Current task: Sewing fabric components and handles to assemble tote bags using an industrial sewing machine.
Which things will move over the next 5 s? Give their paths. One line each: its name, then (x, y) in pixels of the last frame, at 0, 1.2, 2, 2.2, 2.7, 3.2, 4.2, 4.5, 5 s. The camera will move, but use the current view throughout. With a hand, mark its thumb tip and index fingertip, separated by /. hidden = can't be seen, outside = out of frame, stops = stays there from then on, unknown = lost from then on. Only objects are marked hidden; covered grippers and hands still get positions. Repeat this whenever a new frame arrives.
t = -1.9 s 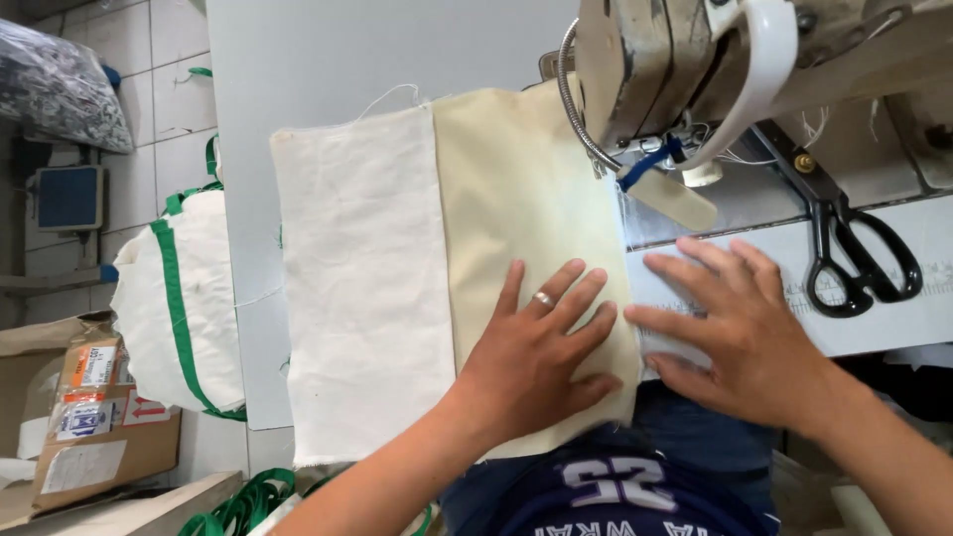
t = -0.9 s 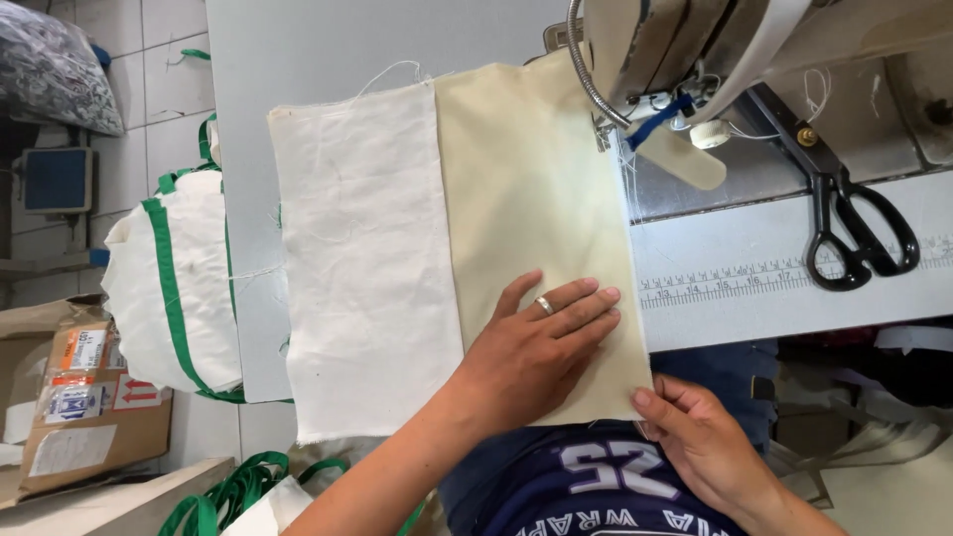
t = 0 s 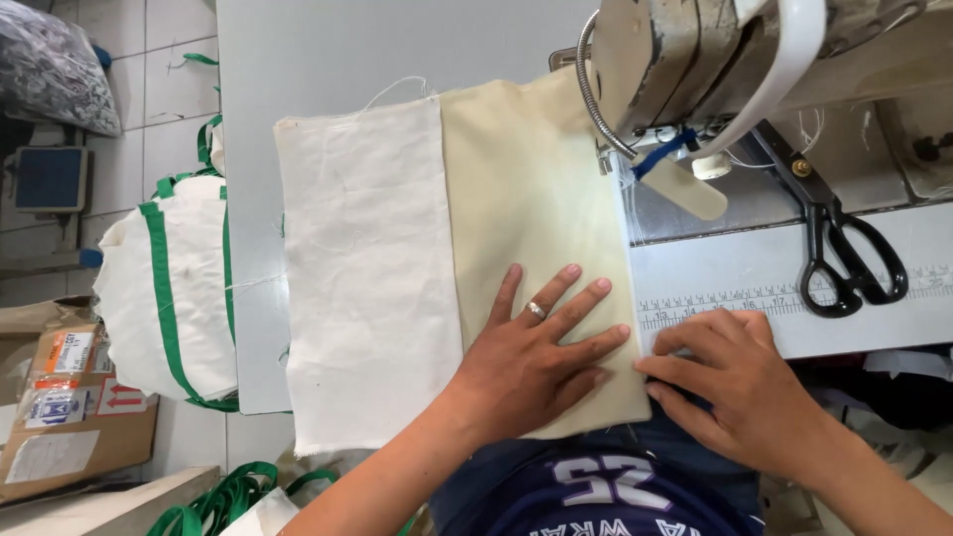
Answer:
stitched cream and white bag panel: (454, 268) (447, 193) (445, 196) (445, 194) (443, 198) (440, 139) (424, 73) (418, 65) (405, 72)
left hand: (606, 374)/(623, 332) (594, 348)/(615, 264) (583, 348)/(601, 273) (575, 352)/(579, 305) (582, 337)/(562, 323) (574, 275)/(600, 246) (555, 172)/(584, 157) (555, 169)/(585, 150) (553, 177)/(581, 150)
right hand: (657, 384)/(644, 373) (667, 360)/(655, 353) (646, 368)/(625, 346) (643, 370)/(625, 346) (642, 380)/(624, 345) (646, 314)/(624, 271) (632, 261)/(621, 168) (639, 255)/(639, 171) (849, 328)/(858, 251)

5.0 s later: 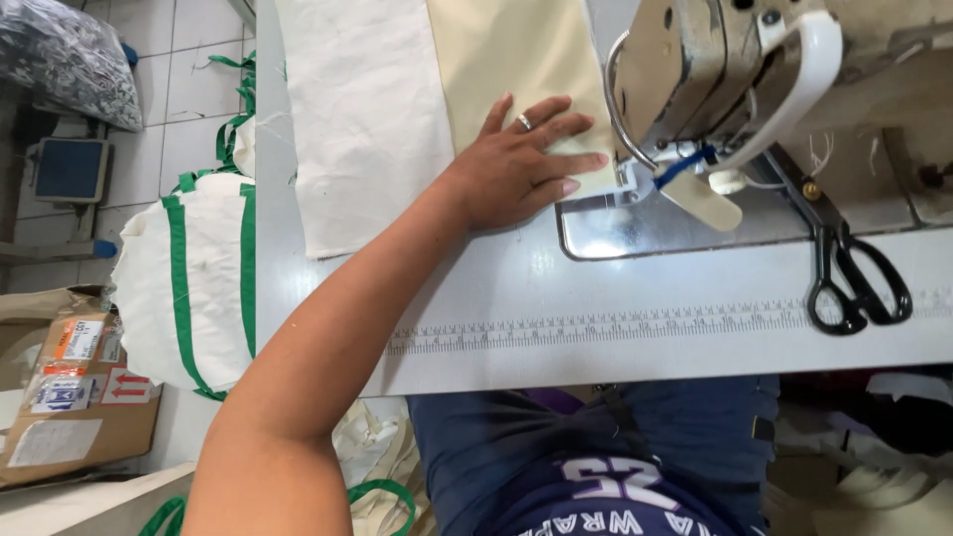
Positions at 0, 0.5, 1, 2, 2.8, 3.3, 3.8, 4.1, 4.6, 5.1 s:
stitched cream and white bag panel: (444, 86) (427, 114) (478, 347) (486, 298) (478, 252) (482, 223) (475, 173) stops
black tailor's scissors: (828, 228) (828, 228) (828, 228) (828, 228) (828, 228) (828, 228) (828, 228) (828, 228) (828, 228) (708, 278)
left hand: (577, 191)/(604, 167) (561, 191)/(586, 172) (619, 299)/(626, 265) (625, 270)/(631, 212) (650, 336)/(640, 258) (639, 323)/(635, 242) (614, 275)/(606, 225) (577, 247)/(565, 250) (609, 520)/(605, 517) (443, 411)/(432, 393)

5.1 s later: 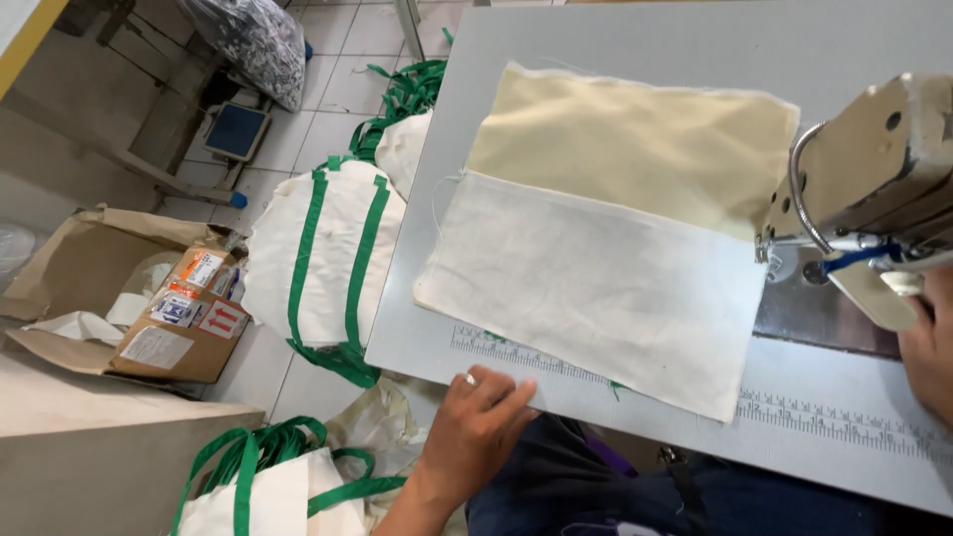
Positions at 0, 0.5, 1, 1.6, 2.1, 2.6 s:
stitched cream and white bag panel: (610, 208) (610, 208) (610, 208) (610, 208) (612, 209) (662, 125)
black tailor's scissors: (831, 371) (672, 379) (696, 352) (527, 206) (815, 407) outside
left hand: (533, 413)/(528, 392) (518, 421)/(513, 425) (455, 246)/(430, 216) (418, 206)/(406, 211) (553, 263)/(521, 223) (663, 184)/(620, 137)
right hand: (904, 325)/(906, 334) (546, 381)/(564, 382) (547, 343)/(568, 325) (464, 190)/(468, 189) (706, 385)/(693, 366) (950, 357)/(952, 335)

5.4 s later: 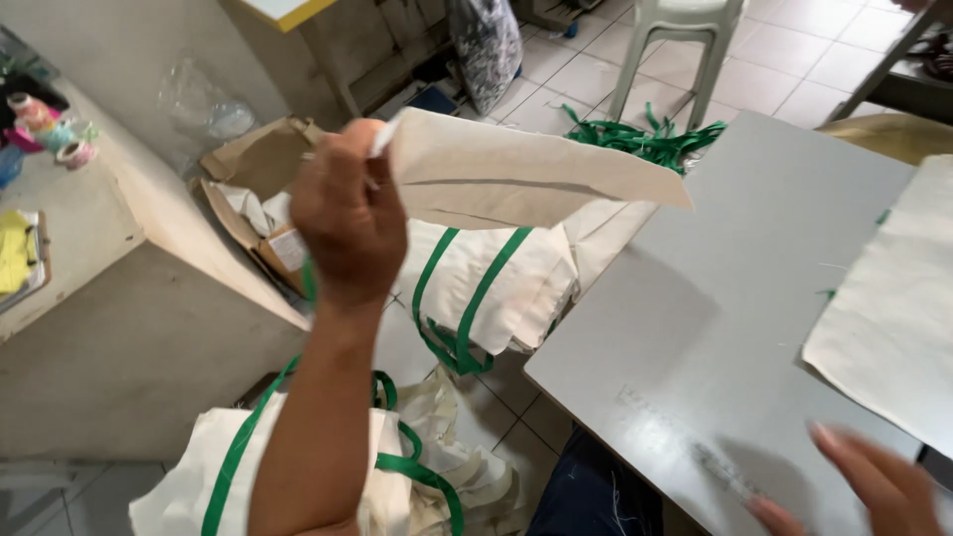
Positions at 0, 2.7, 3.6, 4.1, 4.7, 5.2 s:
white bag panel with green handle: (514, 176) (803, 352) stops
plain cream fabric sheet: hidden outside outside outside outside (765, 338)

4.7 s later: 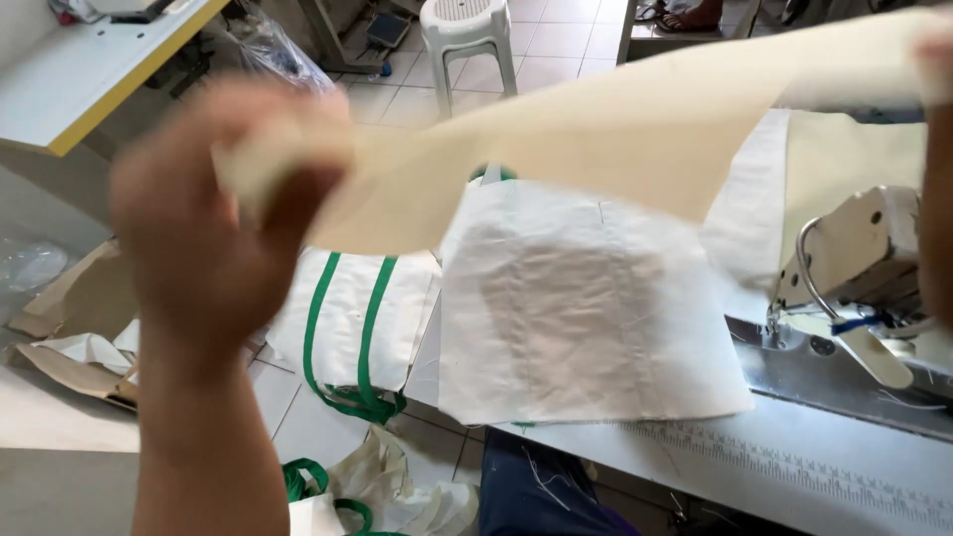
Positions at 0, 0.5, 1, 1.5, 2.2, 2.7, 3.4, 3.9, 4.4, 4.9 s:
plain cream fabric sheet: (573, 141) (564, 282) (579, 284) (582, 286) (585, 284) (587, 282) (588, 297) (578, 304) (576, 243) (559, 294)
left hand: (333, 157)/(318, 141) (466, 376)/(480, 366) (462, 391)/(478, 377) (464, 394)/(480, 374) (492, 432)/(470, 366) (543, 383)/(517, 333) (613, 212)/(603, 179) (600, 188)/(598, 192) (345, 253)/(348, 254) (409, 213)/(410, 221)
right hand: (897, 100)/(874, 65) (693, 372)/(683, 364) (718, 390)/(707, 382) (723, 399)/(707, 381) (731, 393)/(715, 383) (729, 403)/(715, 387) (739, 415)/(720, 395) (716, 394)/(723, 366) (808, 280)/(801, 276) (623, 147)/(664, 129)

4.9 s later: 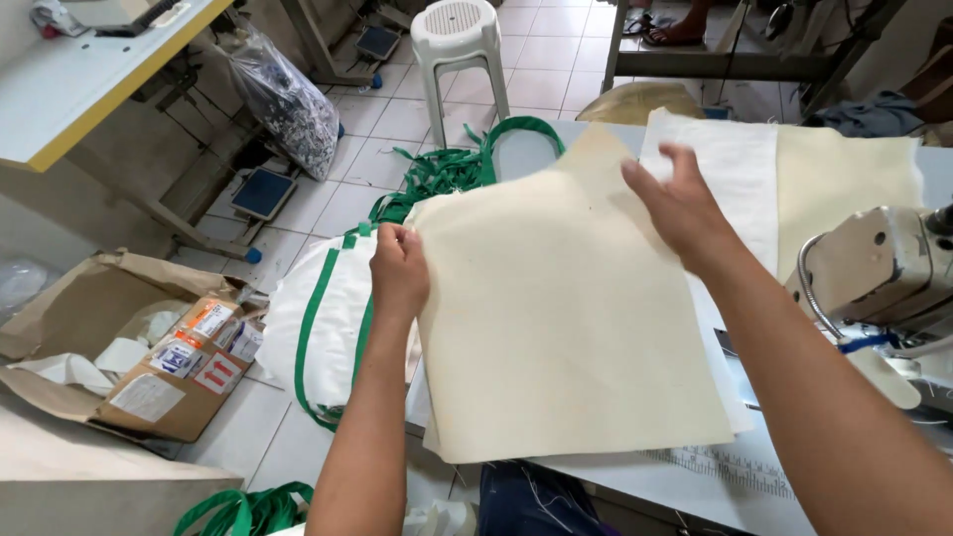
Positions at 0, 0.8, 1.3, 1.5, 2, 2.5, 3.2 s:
plain cream fabric sheet: (563, 313) (575, 317) (583, 316) stops
left hand: (408, 232)/(409, 240) (448, 257)/(421, 240) (454, 251)/(448, 252) (454, 248)/(443, 256) (449, 251)/(448, 264) stops
right hand: (627, 165)/(665, 146) (710, 361)/(713, 343) (724, 365)/(735, 337) (734, 365)/(742, 339) (734, 367)/(748, 344) (734, 370)/(750, 339) (742, 370)/(754, 344)

